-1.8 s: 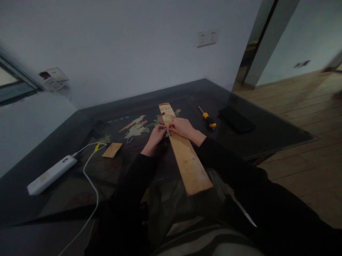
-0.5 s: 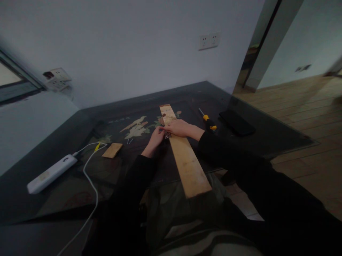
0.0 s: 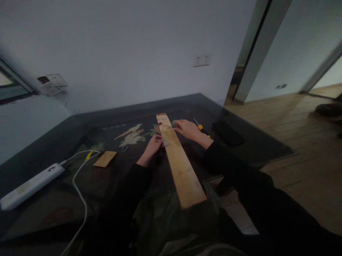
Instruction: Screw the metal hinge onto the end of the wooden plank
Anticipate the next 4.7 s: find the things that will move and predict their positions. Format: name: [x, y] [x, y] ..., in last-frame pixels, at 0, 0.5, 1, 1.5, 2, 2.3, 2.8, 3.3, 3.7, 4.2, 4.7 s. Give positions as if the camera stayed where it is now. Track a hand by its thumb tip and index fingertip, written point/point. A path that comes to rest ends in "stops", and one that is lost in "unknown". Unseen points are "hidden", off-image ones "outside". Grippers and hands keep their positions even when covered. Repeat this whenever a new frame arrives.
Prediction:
yellow and black screwdriver: [200, 128] [200, 128] [188, 119] [186, 127] [184, 127] [174, 122] [161, 122] stops
right hand: [176, 130]/[177, 128] [199, 134]/[200, 126] [195, 117]/[198, 115] [192, 120]/[195, 119] [190, 119]/[194, 117] [174, 115]/[177, 109] [150, 111]/[159, 110] [151, 114]/[163, 113] [149, 114]/[162, 113] [157, 119]/[157, 113] [156, 120]/[154, 112]

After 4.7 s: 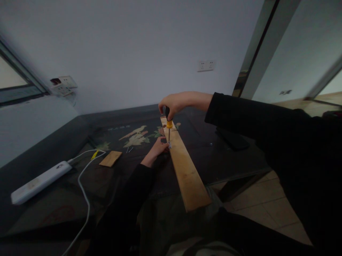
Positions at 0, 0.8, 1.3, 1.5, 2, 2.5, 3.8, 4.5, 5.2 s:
yellow and black screwdriver: [169, 124] [170, 123] [170, 124] [172, 124] [170, 122] [172, 124] [178, 123] [180, 127] [179, 127]
right hand: [165, 121]/[162, 114] [165, 118]/[164, 113] [165, 122]/[163, 114] [163, 119]/[168, 112] [163, 119]/[164, 112] [164, 117]/[165, 110] [177, 115]/[178, 109] [179, 119]/[181, 113] [177, 119]/[178, 114]

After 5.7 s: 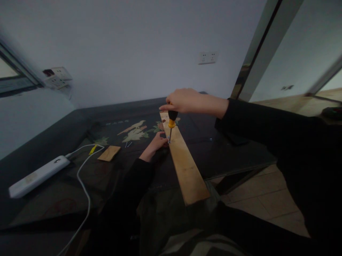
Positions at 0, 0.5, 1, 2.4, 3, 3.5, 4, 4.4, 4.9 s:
yellow and black screwdriver: [172, 124] [172, 123] [171, 122] [169, 122] [175, 113] [201, 122] [202, 125] stops
left hand: [169, 140]/[166, 133] [170, 140]/[166, 134] [169, 140]/[166, 133] [169, 141]/[168, 135] [169, 140]/[168, 136] [169, 140]/[168, 135] [169, 140]/[167, 136] [169, 140]/[167, 135] [173, 139]/[169, 140]
right hand: [160, 111]/[168, 110] [165, 116]/[166, 112] [164, 116]/[165, 114] [164, 117]/[161, 111] [175, 107]/[176, 102] [208, 119]/[212, 119] [208, 122]/[212, 123] stops

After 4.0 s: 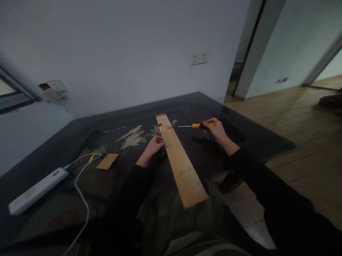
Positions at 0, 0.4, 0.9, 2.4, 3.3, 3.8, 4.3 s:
yellow and black screwdriver: [196, 126] [197, 126] [197, 127] [197, 127] [182, 123] [181, 126] [179, 125]
right hand: [201, 122]/[206, 123] [202, 123]/[206, 123] [202, 123]/[207, 124] [202, 123]/[206, 124] [189, 109]/[192, 111] [188, 112]/[191, 115] [185, 113]/[189, 113]

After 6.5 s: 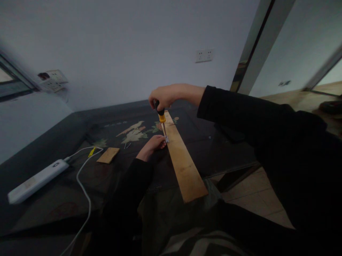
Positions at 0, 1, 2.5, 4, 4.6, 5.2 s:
yellow and black screwdriver: [162, 118] [164, 118] [164, 109] [198, 117] [201, 122] [200, 123]
left hand: [166, 139]/[165, 142] [167, 139]/[167, 141] [166, 139]/[166, 140] [167, 133]/[165, 135] stops
right hand: [158, 113]/[153, 110] [156, 113]/[156, 108] [167, 100]/[163, 97] [198, 119]/[199, 117] [197, 128]/[198, 123] [190, 122]/[188, 121]

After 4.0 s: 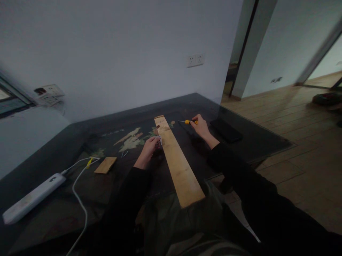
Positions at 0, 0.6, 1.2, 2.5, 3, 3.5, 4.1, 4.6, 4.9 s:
right hand: [191, 123]/[193, 121] [191, 132]/[193, 126] [184, 126]/[182, 125] [163, 138]/[162, 138] [167, 133]/[167, 133] [165, 140]/[161, 139] [165, 148]/[163, 144] [163, 145]/[163, 145] [163, 140]/[164, 140]

